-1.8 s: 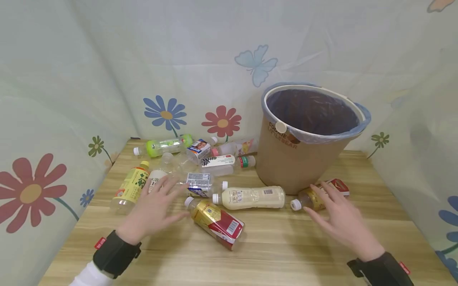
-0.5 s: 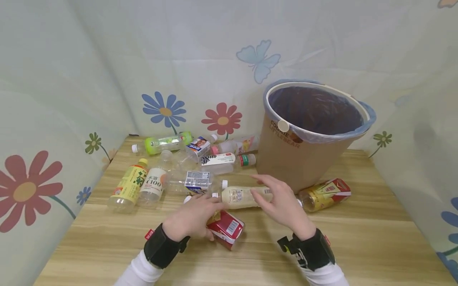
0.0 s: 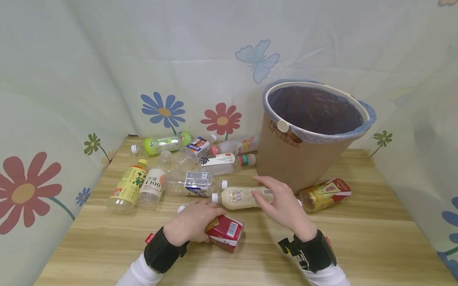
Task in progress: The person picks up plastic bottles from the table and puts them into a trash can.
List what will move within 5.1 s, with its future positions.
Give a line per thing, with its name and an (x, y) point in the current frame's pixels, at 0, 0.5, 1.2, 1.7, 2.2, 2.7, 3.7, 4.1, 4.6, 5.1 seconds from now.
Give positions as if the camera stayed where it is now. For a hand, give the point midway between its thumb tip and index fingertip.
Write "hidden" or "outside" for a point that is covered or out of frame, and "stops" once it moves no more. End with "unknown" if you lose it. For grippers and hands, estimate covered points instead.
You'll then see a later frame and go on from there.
bottle with red and gold label: (215, 226) (216, 227) (221, 177) (232, 174) (245, 181) (246, 183) (260, 157) (287, 119) (314, 84) (303, 90)
left hand: (222, 224) (228, 224) (228, 174) (231, 164) (234, 167) (228, 169) (235, 164) (257, 152) (285, 136) (285, 138)
right hand: (255, 184) (256, 183) (254, 177) (248, 177) (253, 174) (252, 177) (267, 151) (297, 111) (320, 78) (306, 84)

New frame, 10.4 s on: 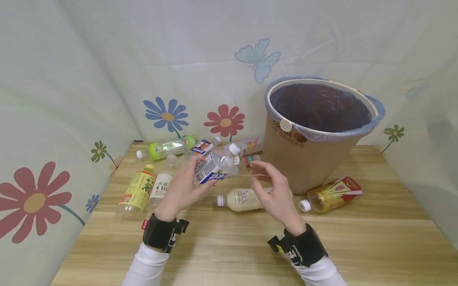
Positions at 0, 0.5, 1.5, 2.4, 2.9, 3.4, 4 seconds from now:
clear bottle with blue, white and yellow label: (210, 169) (229, 165) (243, 169) (237, 172) (242, 157) (289, 87) (316, 83)
left hand: (215, 171) (224, 164) (231, 165) (228, 165) (233, 159) (259, 143) (291, 138)
right hand: (255, 171) (247, 170) (250, 166) (249, 169) (258, 152) (303, 88) (322, 77)

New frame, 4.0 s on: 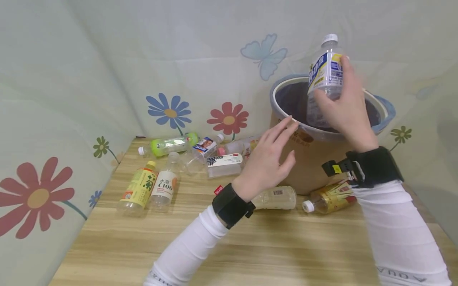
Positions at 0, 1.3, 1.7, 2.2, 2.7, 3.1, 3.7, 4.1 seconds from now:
left hand: (297, 137) (292, 139) (267, 145) (233, 157) (206, 162) (170, 160) (151, 173) (152, 175)
right hand: (331, 75) (318, 92) (308, 111) (270, 151) (237, 170) (226, 176) (223, 178) (220, 180)

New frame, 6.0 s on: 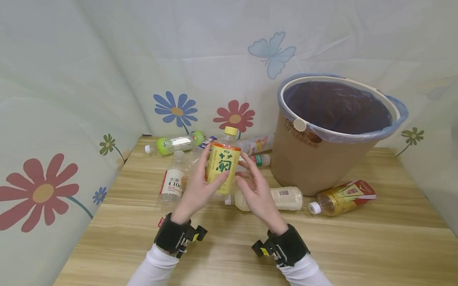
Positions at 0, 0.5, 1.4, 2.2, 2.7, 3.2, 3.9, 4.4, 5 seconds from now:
bottle with yellow label and yellow cap: (223, 164) (230, 166) (243, 171) (244, 171) (258, 139) (323, 80) (357, 97) (330, 127) hidden
left hand: (223, 156) (229, 157) (228, 160) (226, 162) (235, 150) (279, 136) (300, 140) (297, 142) (278, 145)
right hand: (242, 164) (246, 161) (245, 165) (247, 163) (259, 136) (321, 82) (358, 88) (356, 93) (350, 91)

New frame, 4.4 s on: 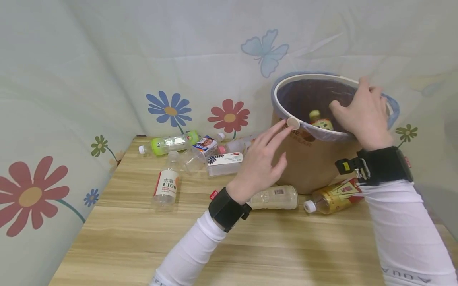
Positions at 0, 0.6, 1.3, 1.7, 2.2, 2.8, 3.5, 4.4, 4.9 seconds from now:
cream bottle with white cap: (265, 198) (265, 198) (265, 198) (265, 198) (265, 198) (265, 198) (259, 197) (237, 173) (235, 150)
left hand: (290, 141) (271, 145) (235, 153) (242, 168) (257, 188) (259, 195) (258, 197) (233, 175) (232, 157)
right hand: (349, 91) (342, 90) (292, 140) (278, 158) (277, 159) (277, 159) (275, 160) (277, 159) (270, 157)

